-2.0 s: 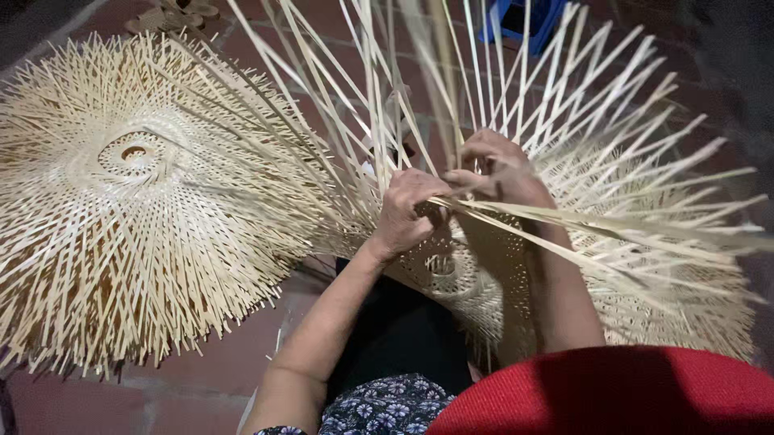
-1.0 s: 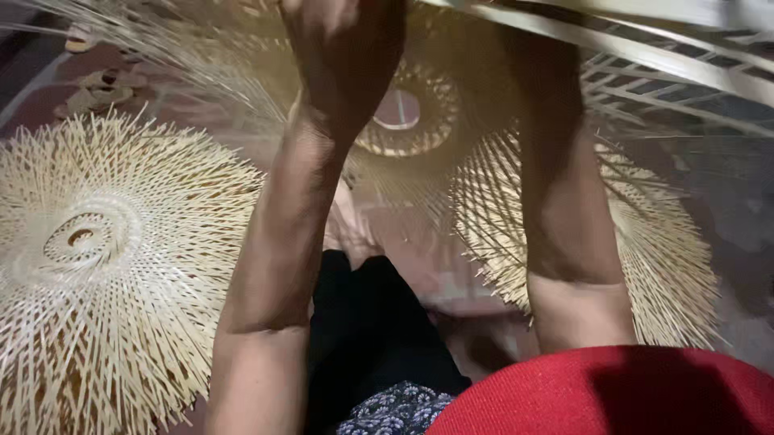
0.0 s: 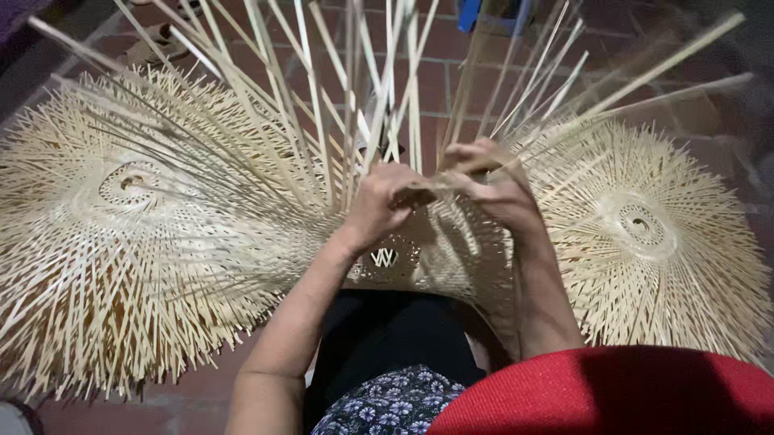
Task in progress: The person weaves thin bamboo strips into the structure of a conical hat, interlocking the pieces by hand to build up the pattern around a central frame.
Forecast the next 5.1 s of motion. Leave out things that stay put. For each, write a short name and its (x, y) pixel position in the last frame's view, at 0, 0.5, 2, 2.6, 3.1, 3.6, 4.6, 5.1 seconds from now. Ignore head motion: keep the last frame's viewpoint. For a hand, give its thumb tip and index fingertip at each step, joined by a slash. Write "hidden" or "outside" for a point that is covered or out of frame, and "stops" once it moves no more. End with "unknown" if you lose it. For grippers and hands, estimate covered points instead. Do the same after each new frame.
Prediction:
left hand: (430, 194)/(428, 189) (436, 205)/(433, 199) (413, 186)/(415, 172) (417, 199)/(432, 169) (398, 174)/(385, 160) (419, 187)/(416, 185) (427, 192)/(424, 192) (423, 185)/(417, 183)
right hand: (444, 178)/(447, 167) (445, 171)/(453, 166) (463, 212)/(455, 179) (448, 154)/(443, 153) (454, 150)/(444, 144) (456, 156)/(459, 158) (448, 153)/(465, 117) (457, 156)/(464, 145)

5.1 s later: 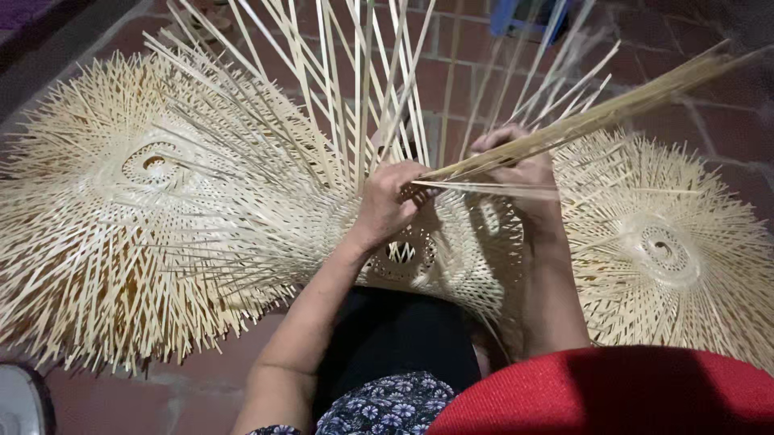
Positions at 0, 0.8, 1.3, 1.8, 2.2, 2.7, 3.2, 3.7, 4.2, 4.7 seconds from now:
left hand: (439, 185)/(433, 183) (435, 188)/(438, 177) (427, 181)/(428, 174) (420, 169)/(415, 169) (422, 182)/(421, 161) (414, 167)/(397, 160) (429, 178)/(426, 171) (451, 198)/(449, 189) (423, 176)/(424, 170) (430, 180)/(430, 173)
right hand: (477, 156)/(484, 145) (463, 136)/(487, 101) (440, 160)/(443, 144) (483, 183)/(469, 177) (463, 142)/(465, 102) (474, 147)/(461, 111) (482, 150)/(479, 133) (425, 165)/(443, 131) (487, 193)/(480, 185) (450, 151)/(455, 147)

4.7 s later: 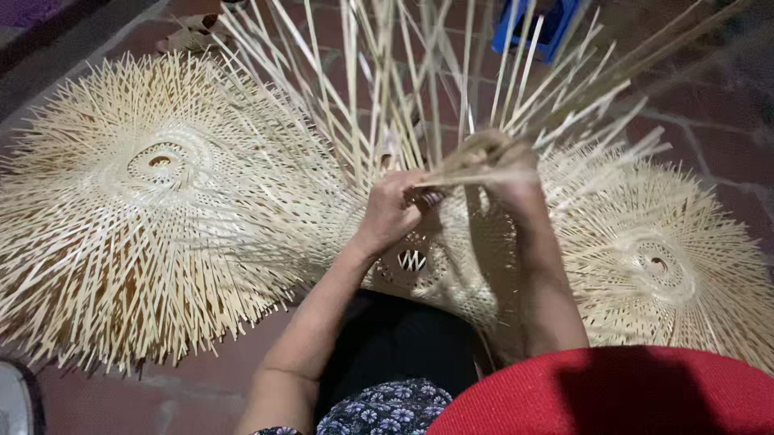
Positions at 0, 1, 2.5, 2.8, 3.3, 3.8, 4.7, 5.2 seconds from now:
left hand: (440, 191)/(440, 183) (438, 185)/(429, 179) (442, 194)/(446, 186) (450, 207)/(450, 196) (432, 180)/(424, 183) (431, 182)/(413, 157) (447, 194)/(425, 158) (438, 198)/(433, 177)
right hand: (460, 164)/(465, 160) (488, 199)/(485, 194) (439, 166)/(434, 139) (430, 170)/(446, 131) (467, 182)/(461, 177) (462, 135)/(454, 138) (475, 138)/(471, 149) (461, 167)/(460, 155)

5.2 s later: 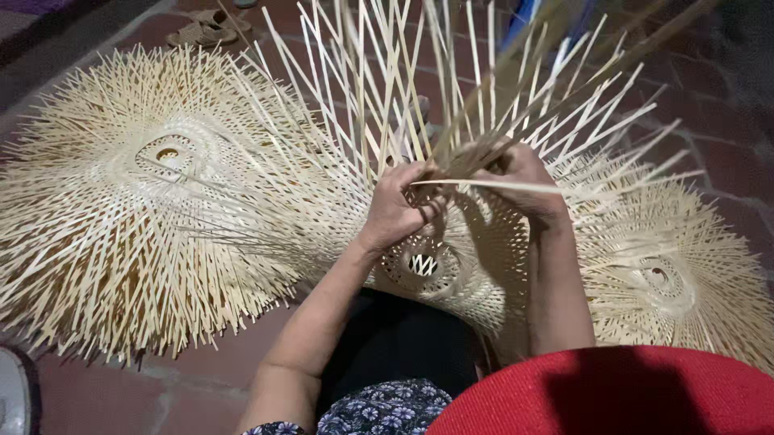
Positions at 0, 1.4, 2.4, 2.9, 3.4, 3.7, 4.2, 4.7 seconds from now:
left hand: (443, 203)/(438, 182) (451, 198)/(453, 189) (441, 192)/(435, 182) (420, 160)/(382, 122) (436, 181)/(417, 161) (460, 195)/(443, 175) (452, 201)/(448, 185) (447, 191)/(432, 174)
right hand: (468, 174)/(466, 161) (435, 173)/(440, 159) (472, 154)/(467, 139) (475, 150)/(465, 148) (480, 166)/(467, 135) (475, 139)/(467, 130) (449, 168)/(444, 157) (495, 215)/(483, 192)

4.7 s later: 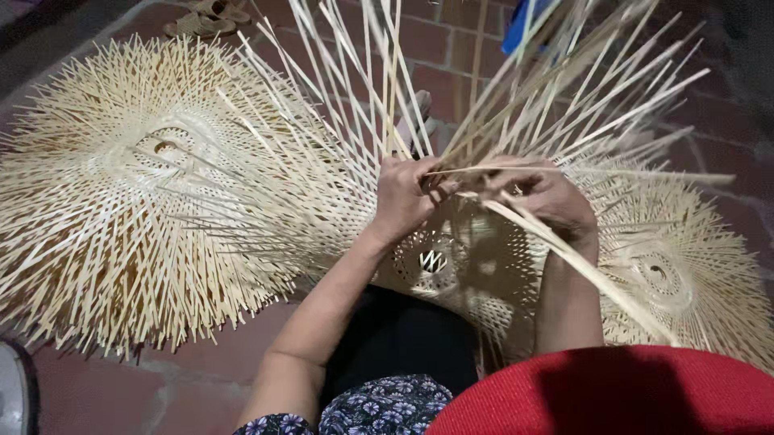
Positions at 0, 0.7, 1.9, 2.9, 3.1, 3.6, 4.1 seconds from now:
left hand: (458, 190)/(444, 172) (452, 211)/(447, 197) (439, 195)/(433, 183) (429, 197)/(428, 185) (430, 193)/(428, 191) (440, 182)/(434, 167) (430, 189)/(434, 187)
right hand: (507, 217)/(495, 193) (469, 161)/(473, 161) (467, 158)/(459, 147) (460, 157)/(458, 153) (435, 176)/(436, 161) (482, 198)/(466, 189) (432, 174)/(441, 125)

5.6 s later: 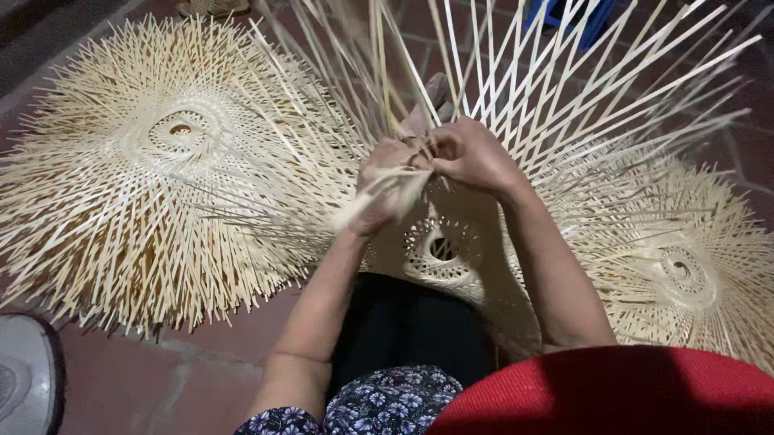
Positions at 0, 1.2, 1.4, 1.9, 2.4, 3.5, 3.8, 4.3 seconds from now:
left hand: (423, 166)/(427, 159) (440, 159)/(439, 147) (448, 158)/(443, 132) (449, 157)/(447, 152) (447, 158)/(443, 150) (440, 162)/(441, 156) stops
right hand: (426, 169)/(427, 150) (446, 143)/(442, 136) (471, 162)/(464, 155) (451, 117)/(451, 114) (470, 134)/(475, 127) (456, 133)/(450, 111) (445, 140)/(451, 120) (451, 139)/(456, 128)

